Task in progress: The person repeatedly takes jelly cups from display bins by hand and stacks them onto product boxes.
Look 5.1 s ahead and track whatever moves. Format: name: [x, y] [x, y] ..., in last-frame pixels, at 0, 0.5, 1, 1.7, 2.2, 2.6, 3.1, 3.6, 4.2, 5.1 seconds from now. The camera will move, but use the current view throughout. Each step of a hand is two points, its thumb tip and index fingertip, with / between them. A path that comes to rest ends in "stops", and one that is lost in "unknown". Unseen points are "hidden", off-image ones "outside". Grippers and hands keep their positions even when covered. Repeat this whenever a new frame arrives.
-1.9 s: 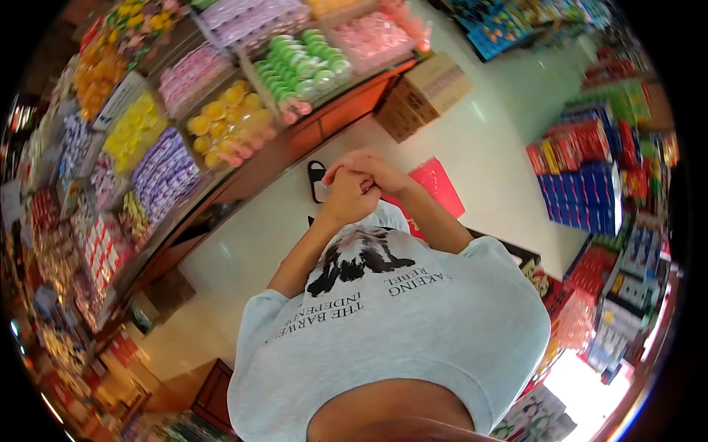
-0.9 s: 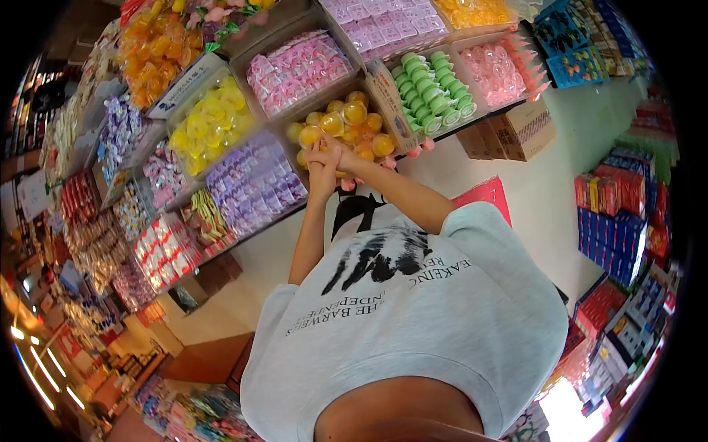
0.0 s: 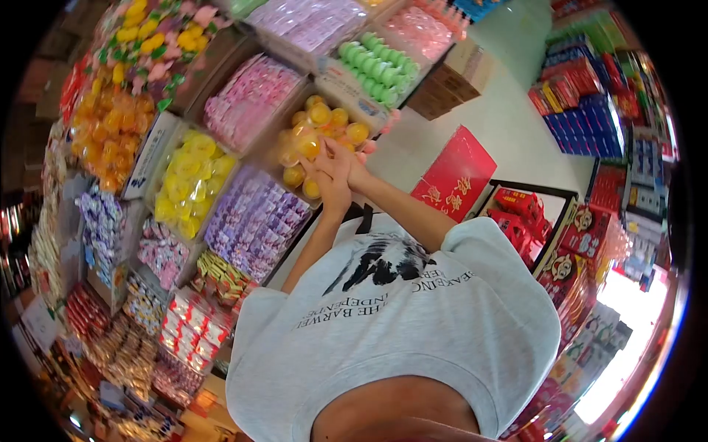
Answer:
yellow jelly cup: [306, 145] [498, 168] [562, 255] [598, 238] [610, 254] stops
left hand: [339, 159]/[306, 143] [503, 215]/[490, 170] [546, 282]/[559, 250] [584, 254]/[592, 243] [597, 262]/[607, 253] [602, 269]/[606, 263] [598, 268]/[604, 262] [597, 268]/[603, 259] [586, 258]/[596, 237] [529, 208]/[513, 182]
right hand: [312, 162]/[306, 146] [486, 193]/[501, 168] [548, 261]/[557, 258] [589, 237]/[594, 245] [605, 253]/[603, 259] [607, 258]/[606, 265] [604, 260]/[604, 264] [604, 259]/[605, 262] [595, 238]/[594, 241] [512, 203]/[515, 206]

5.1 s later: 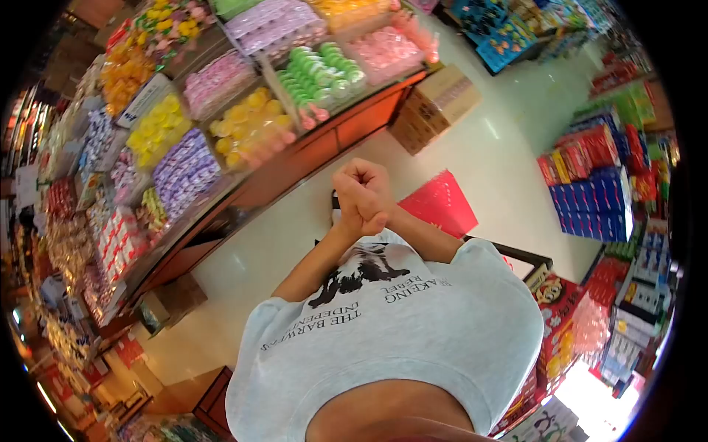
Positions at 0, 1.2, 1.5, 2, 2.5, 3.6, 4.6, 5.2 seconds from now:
yellow jelly cup: hidden [217, 123] [223, 126] [220, 119] [316, 126] [519, 294] [554, 350] [556, 355]
left hand: [391, 203]/[364, 161] [225, 122]/[227, 126] [228, 123]/[231, 128] [220, 121]/[228, 117] [299, 147]/[319, 135] [499, 306]/[501, 296] [547, 349]/[542, 345] [546, 357]/[547, 353]
right hand: [343, 178]/[356, 188] [206, 132]/[209, 136] [218, 130]/[222, 131] [222, 130]/[233, 124] [298, 138]/[331, 131] [511, 286]/[513, 306] [552, 344]/[555, 358] [551, 352]/[556, 362]

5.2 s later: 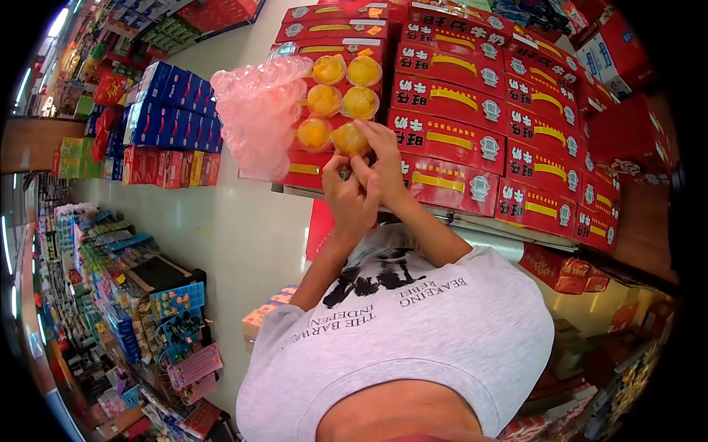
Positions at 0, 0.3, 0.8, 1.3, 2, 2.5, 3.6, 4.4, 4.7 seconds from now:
yellow jelly cup: hidden hidden hidden hidden hidden hidden [394, 438] outside [364, 434]
left hand: [373, 176]/[365, 165] [374, 175]/[363, 161] [346, 250]/[341, 231] [318, 374]/[303, 358] [361, 439]/[365, 422] outside/[373, 438] [395, 441]/[398, 436] outside [390, 432]/[366, 432]
right hand: [357, 155]/[357, 122] [356, 154]/[357, 119] [318, 232]/[311, 219] [310, 386]/[301, 387] [367, 436]/[369, 435] outside [400, 439]/[391, 435] outside [382, 437]/[366, 432]

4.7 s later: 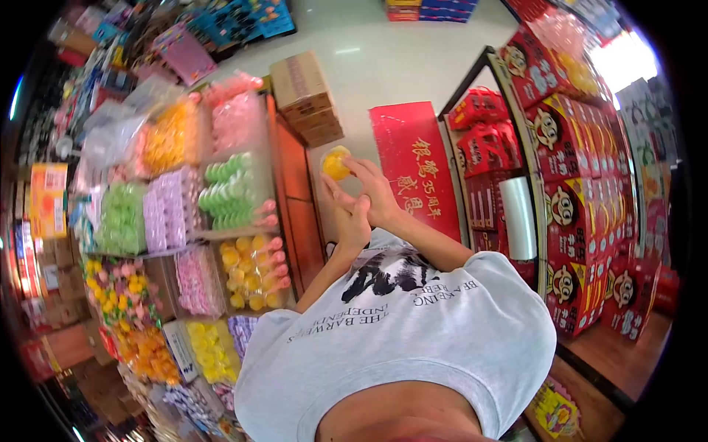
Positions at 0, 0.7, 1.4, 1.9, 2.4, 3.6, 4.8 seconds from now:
yellow jelly cup: [336, 164] [492, 110] [544, 72] [562, 62] [559, 58] hidden hidden
left hand: [363, 198]/[326, 172] [490, 144]/[476, 107] [539, 88]/[532, 69] [559, 74]/[555, 53] [562, 72]/[551, 50] [426, 129]/[413, 116] [240, 259]/[243, 258]
right hand: [340, 195]/[348, 161] [482, 125]/[502, 115] [533, 74]/[553, 76] [558, 59]/[570, 66] [558, 60]/[565, 63] [403, 133]/[397, 116] [240, 270]/[234, 266]

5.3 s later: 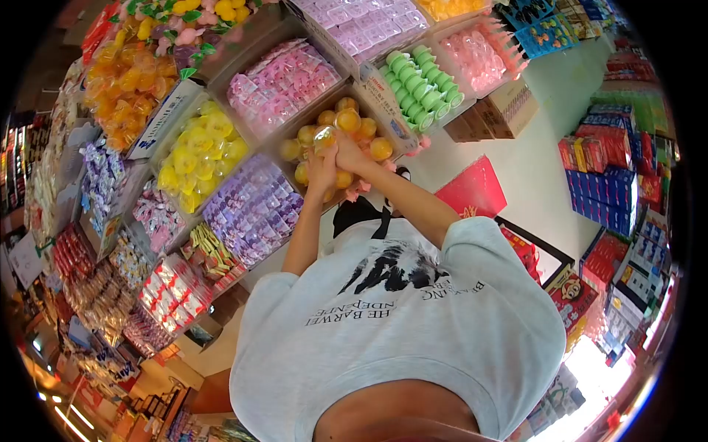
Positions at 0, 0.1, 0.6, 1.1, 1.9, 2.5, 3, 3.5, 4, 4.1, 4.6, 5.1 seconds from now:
yellow jelly cup: [324, 138] [325, 138] [327, 140] [450, 191] [533, 310] [565, 317] [570, 331] stops
left hand: [337, 147]/[319, 141] [333, 144]/[314, 142] [331, 155]/[321, 144] [452, 234]/[454, 208] [521, 322]/[524, 318] [562, 317]/[571, 311] [569, 333]/[577, 328] [568, 333]/[575, 328] [567, 333]/[575, 329] [568, 334]/[577, 327] [584, 301]/[580, 295] [556, 261]/[543, 263]
right hand: [321, 151]/[327, 137] [323, 147]/[331, 133] [328, 156]/[337, 133] [437, 209]/[464, 204] [534, 316]/[533, 327] [572, 312]/[576, 326] [575, 326]/[576, 338] [573, 327]/[574, 335] [574, 327]/[575, 335] [576, 329]/[577, 337] [582, 290]/[586, 287] [542, 254]/[542, 250]

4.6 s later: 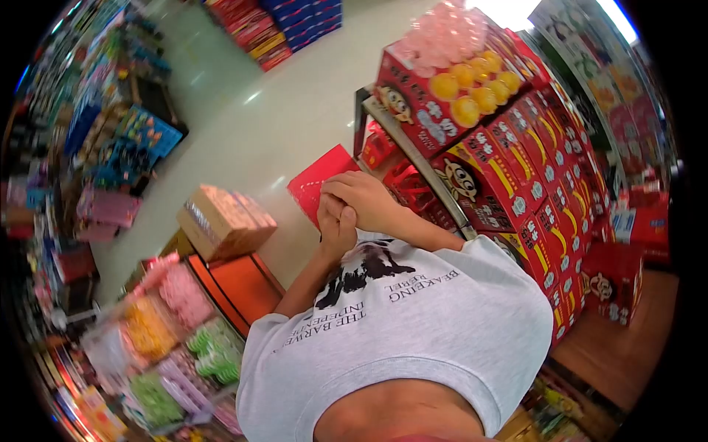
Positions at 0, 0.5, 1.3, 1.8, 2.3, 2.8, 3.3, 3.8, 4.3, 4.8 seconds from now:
yellow jelly cup: hidden hidden hidden [234, 410] [242, 397] [226, 423] [288, 363] [381, 310] [417, 193] [474, 132]
left hand: [348, 209]/[352, 193] [275, 327]/[292, 322] [249, 402]/[259, 393] [236, 412]/[239, 403] [246, 398]/[246, 389] [248, 429]/[230, 418] [306, 377]/[276, 354] [381, 333]/[361, 296] [410, 232]/[395, 183] [463, 188]/[454, 130]
right hand: [333, 205]/[327, 193] [283, 322]/[279, 318] [251, 415]/[250, 409] [247, 417]/[243, 401] [250, 403]/[241, 389] [246, 434]/[225, 414] [290, 381]/[294, 348] [361, 330]/[388, 297] [386, 224]/[429, 194] [446, 157]/[488, 144]

